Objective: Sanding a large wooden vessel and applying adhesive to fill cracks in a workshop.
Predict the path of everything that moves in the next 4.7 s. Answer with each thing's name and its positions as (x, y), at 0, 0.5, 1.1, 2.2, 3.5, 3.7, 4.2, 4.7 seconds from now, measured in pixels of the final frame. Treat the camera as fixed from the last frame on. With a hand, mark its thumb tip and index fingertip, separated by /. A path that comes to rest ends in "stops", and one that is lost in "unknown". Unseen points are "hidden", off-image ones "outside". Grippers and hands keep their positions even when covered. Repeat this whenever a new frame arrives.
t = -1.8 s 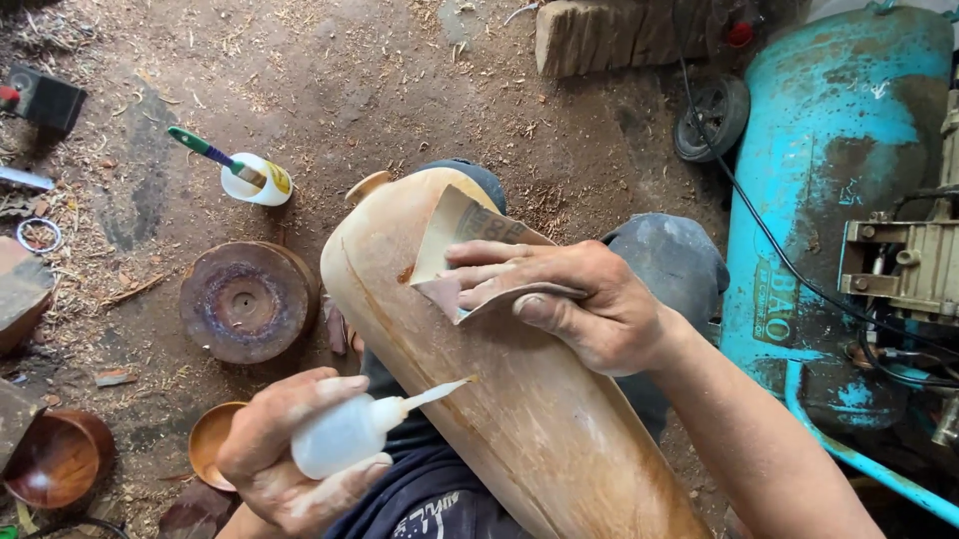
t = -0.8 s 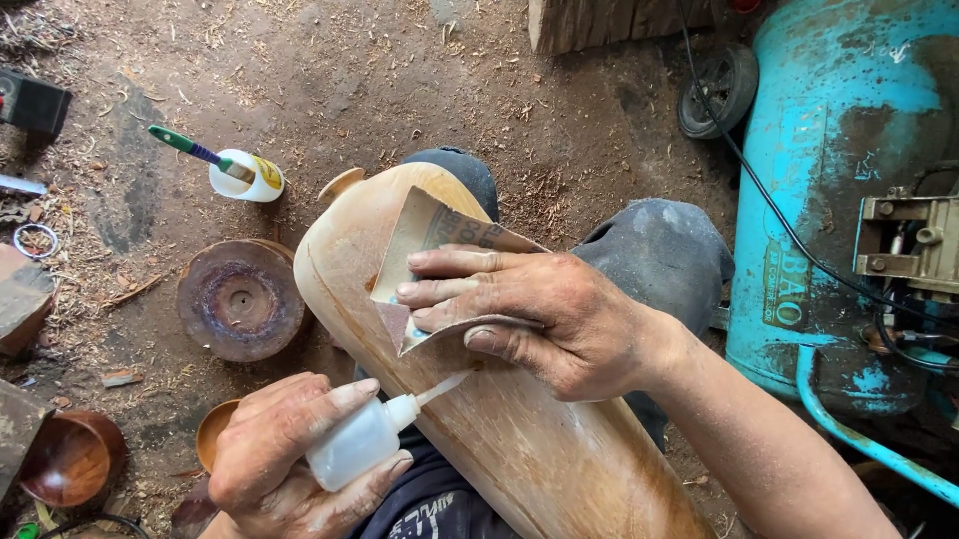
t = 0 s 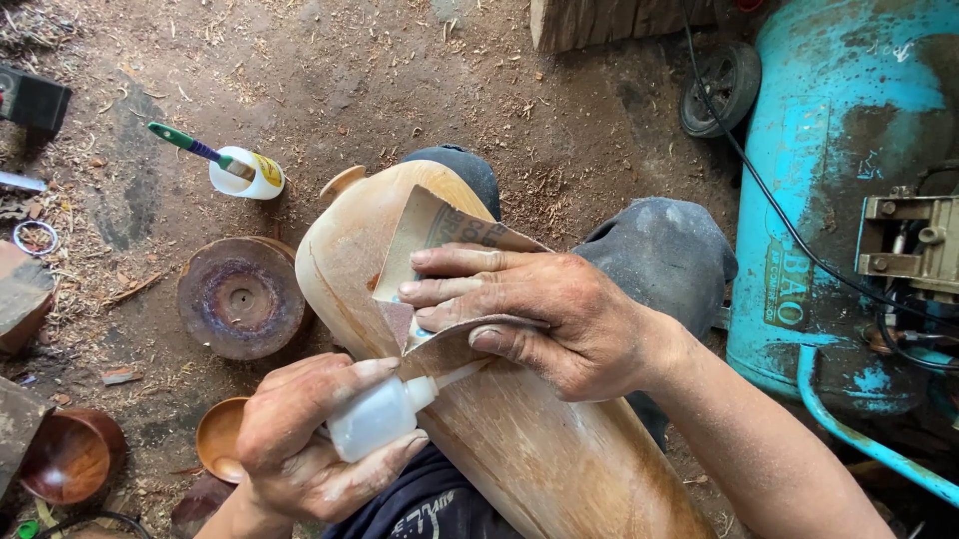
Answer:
large wooden vase: (491, 389) (476, 380) (469, 370) (449, 326) (420, 378) (457, 350) (462, 358) (457, 361)
folded sandpaper sheet: (435, 252) (432, 244) (441, 231) (516, 288) (398, 230) (535, 373) (525, 363) (575, 409)
small plastic glue bottle: (375, 416) (247, 433) (224, 303) (229, 325) stops
left hand: (413, 437)/(392, 373) (267, 479)/(251, 386) (233, 308)/(219, 291) (246, 342)/(201, 362) (336, 216)/(384, 186) (319, 217)/(372, 180) (312, 216)/(366, 176) (300, 225)/(362, 179)
right hand: (476, 344)/(429, 326) (482, 337)/(434, 320) (514, 300)/(463, 284) (515, 376)/(479, 338) (377, 349)/(350, 280) (516, 441)/(486, 412) (504, 444)/(487, 396) (532, 459)/(516, 421)

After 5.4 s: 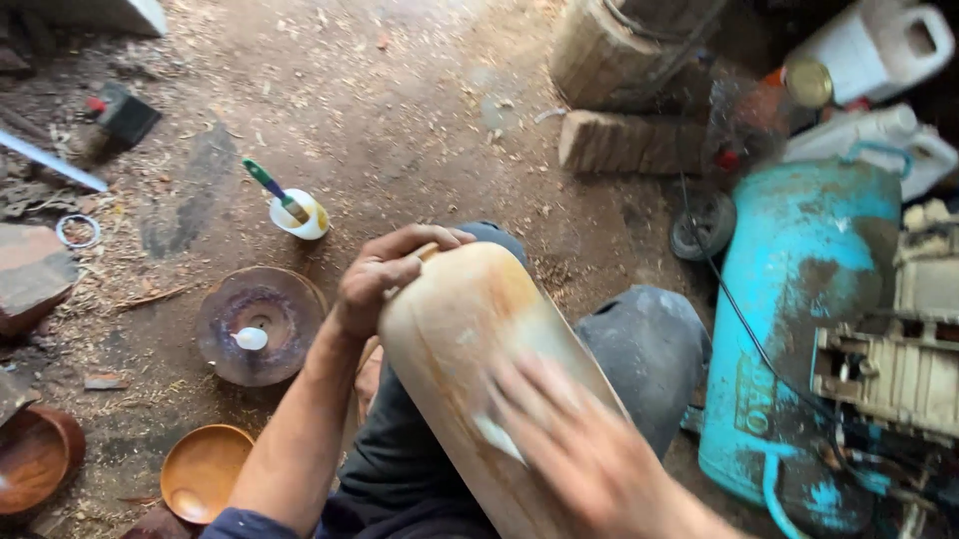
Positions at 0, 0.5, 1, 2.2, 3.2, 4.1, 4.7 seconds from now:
large wooden vase: (502, 404) (500, 407) (485, 436) (509, 388) (544, 390) (551, 384) (553, 385)
folded sandpaper sheet: (532, 367) (544, 428) (464, 301) (531, 383) (501, 236) stops
small plastic glue bottle: (250, 338) (250, 338) (250, 338) (250, 338) (405, 444) (419, 419) (408, 415)
left hand: (410, 272)/(453, 246) (415, 275)/(455, 254) (413, 279)/(453, 255) (282, 330)/(211, 325) (418, 467)/(411, 408) (437, 454)/(430, 385) (424, 456)/(417, 379)
right hand: (515, 454)/(496, 402) (493, 473)/(485, 429) (443, 400)/(419, 342) (510, 461)/(489, 416) (492, 305)/(465, 281) (495, 303)/(470, 274) (498, 307)/(474, 278)

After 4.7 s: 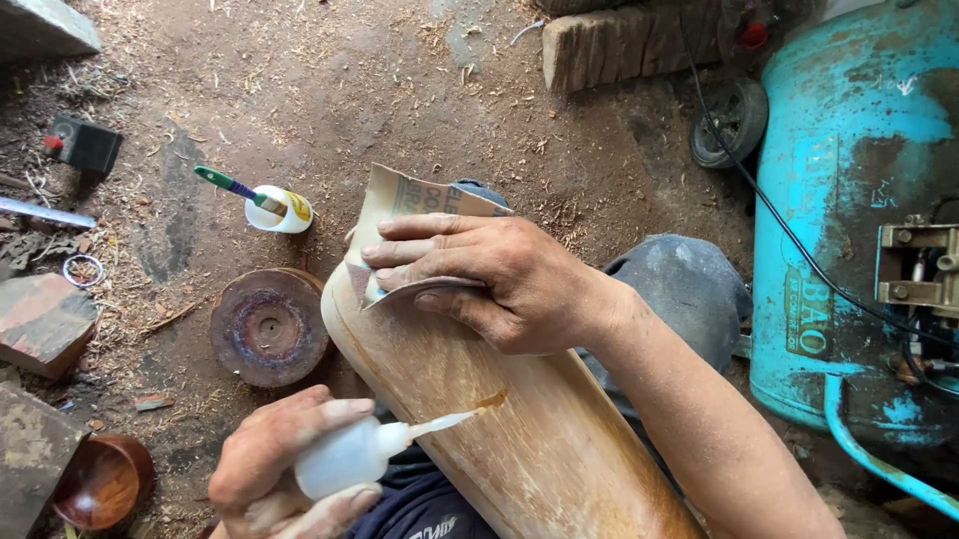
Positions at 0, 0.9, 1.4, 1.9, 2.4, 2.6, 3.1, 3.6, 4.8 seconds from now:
large wooden vase: (506, 397) (471, 383) (471, 383) (468, 384) (465, 383) (468, 385) (479, 387) (482, 386) (498, 361)
folded sandpaper sheet: (412, 219) (439, 225) (438, 222) (436, 219) (437, 217) (436, 217) (429, 224) (427, 223) (588, 236)
small plastic glue bottle: (345, 457) (306, 411) (304, 408) (314, 402) (294, 380) (273, 381) (380, 346) (388, 334) (268, 363)
left hand: (381, 491)/(361, 406) (337, 436)/(301, 368) (335, 431)/(297, 364) (341, 427)/(300, 366) (320, 405)/(275, 344) (315, 399)/(241, 350) (379, 363)/(361, 314) (402, 350)/(370, 305) (277, 361)/(251, 356)
right hand: (429, 312)/(385, 288) (481, 287)/(443, 266) (480, 282)/(443, 263) (481, 281)/(446, 263) (484, 277)/(451, 262) (484, 275)/(450, 260) (476, 278)/(439, 263) (470, 282)/(434, 261) (632, 278)/(601, 240)

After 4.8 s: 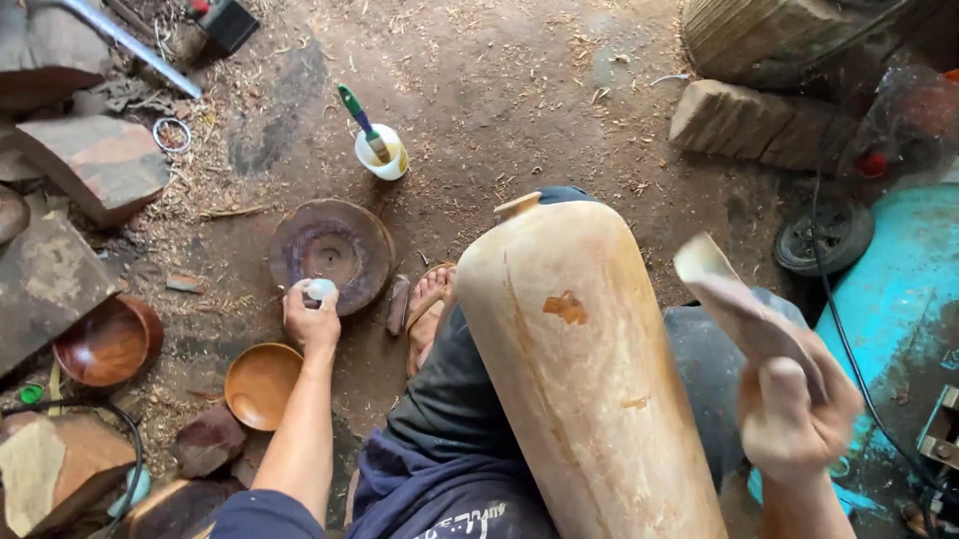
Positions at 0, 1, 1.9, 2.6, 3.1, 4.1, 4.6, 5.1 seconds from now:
large wooden vase: (596, 389) (660, 428) (679, 446) (624, 398) (619, 381) (618, 378) (619, 376) (619, 366)
folded sandpaper sheet: (742, 311) (696, 332) (632, 253) (556, 340) (603, 465) (556, 300) (592, 377) (615, 394)
small plastic glue bottle: (319, 292) (332, 278) stops
left hand: (330, 294)/(311, 280) (538, 243)/(553, 193) (589, 364)/(581, 220) (565, 340)/(574, 301) (603, 420)/(610, 386) (571, 325)/(576, 295) (586, 339)/(589, 302) (600, 378)/(604, 335)
right hand: (778, 369)/(751, 320) (683, 430)/(657, 385) (607, 341)/(591, 304) (800, 367)/(790, 340) (780, 374)/(787, 345) (771, 379)/(784, 343) (768, 377)/(780, 341) (759, 370)/(767, 334)

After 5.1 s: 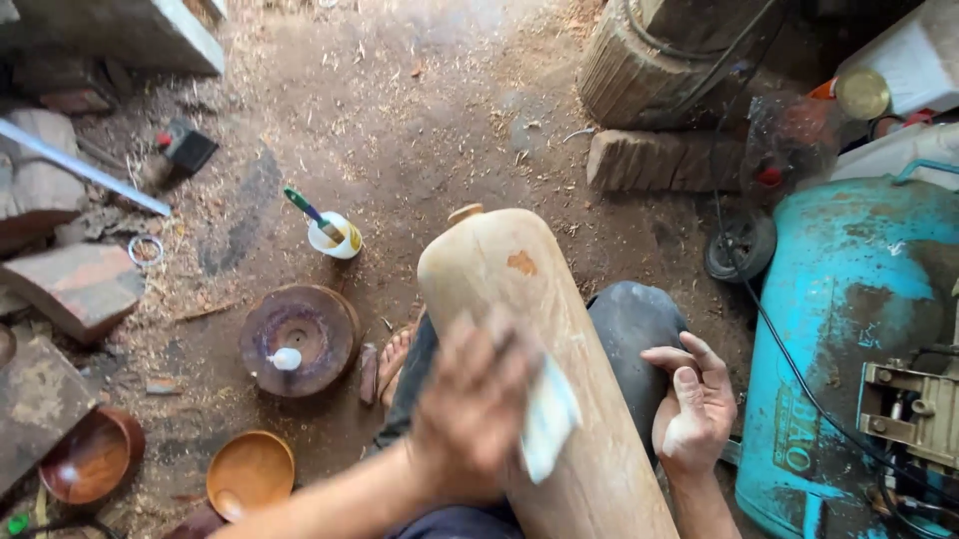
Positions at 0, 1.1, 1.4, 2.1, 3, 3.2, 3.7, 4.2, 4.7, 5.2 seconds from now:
large wooden vase: (557, 389) (575, 410) (585, 415) (609, 446) (614, 411) (607, 412) (598, 394) (614, 425) (568, 410) (586, 421)
folded sandpaper sheet: (542, 412) outside outside (591, 411) (573, 510) outside outside (627, 404) outside (552, 365)
left hand: (527, 399)/(527, 362) (555, 471)/(575, 460) (571, 477)/(579, 473) (585, 395)/(580, 387) (587, 246)/(565, 192) (580, 249)/(563, 194) (575, 225)/(568, 178) (598, 455)/(666, 390) outside (554, 383)/(592, 357)
right hand: (685, 373)/(684, 340) (701, 379)/(708, 346) (711, 383)/(717, 348) (607, 470)/(637, 436) outside/(600, 506) outside outside (627, 478)/(629, 462) (700, 476)/(675, 471) (696, 485)/(662, 468)

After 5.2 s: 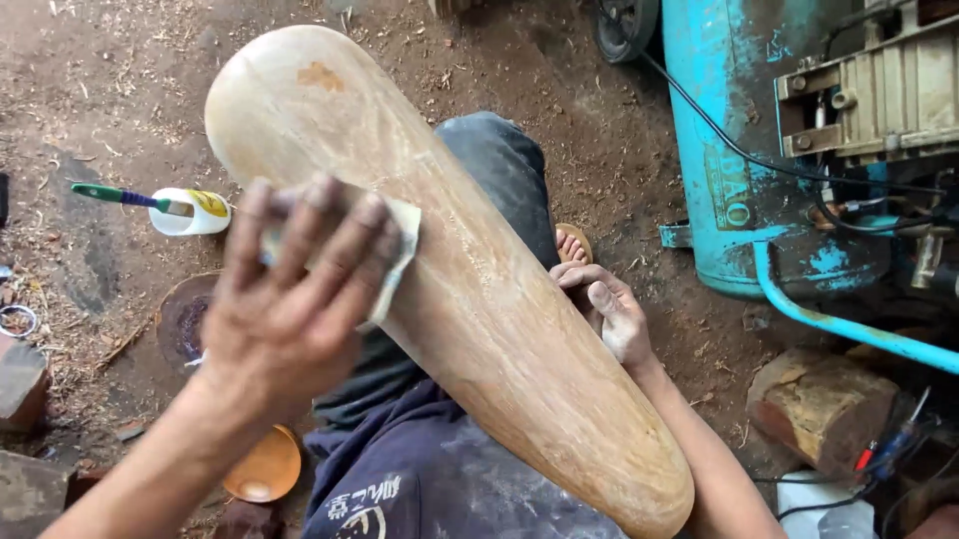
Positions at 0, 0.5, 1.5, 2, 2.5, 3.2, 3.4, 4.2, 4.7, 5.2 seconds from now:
large wooden vase: (450, 284) (460, 265) (457, 259) (456, 262) (455, 260) (467, 276) (463, 269) (464, 278) (451, 263) (436, 251)
folded sandpaper sheet: (360, 247) (429, 344) (477, 357) (506, 381) (510, 382) (531, 442) (531, 438) (701, 275) (610, 314) (581, 257)
left hand: (376, 265)/(400, 216) (448, 328)/(475, 318) (471, 386)/(510, 361) (479, 429)/(538, 393) (482, 445)/(540, 385) (488, 465)/(544, 409) (493, 442)/(535, 392) (298, 344)/(253, 304) (241, 347)/(163, 376) (217, 345)/(185, 343)
right hand: (596, 288)/(563, 288) (605, 294)/(558, 255) (622, 257)/(568, 256) (616, 256)/(564, 255) (618, 261)/(568, 257) (622, 270)/(573, 263) (622, 266)/(574, 261) (719, 354)/(753, 310) (576, 397)/(590, 311) (514, 397)/(562, 248)

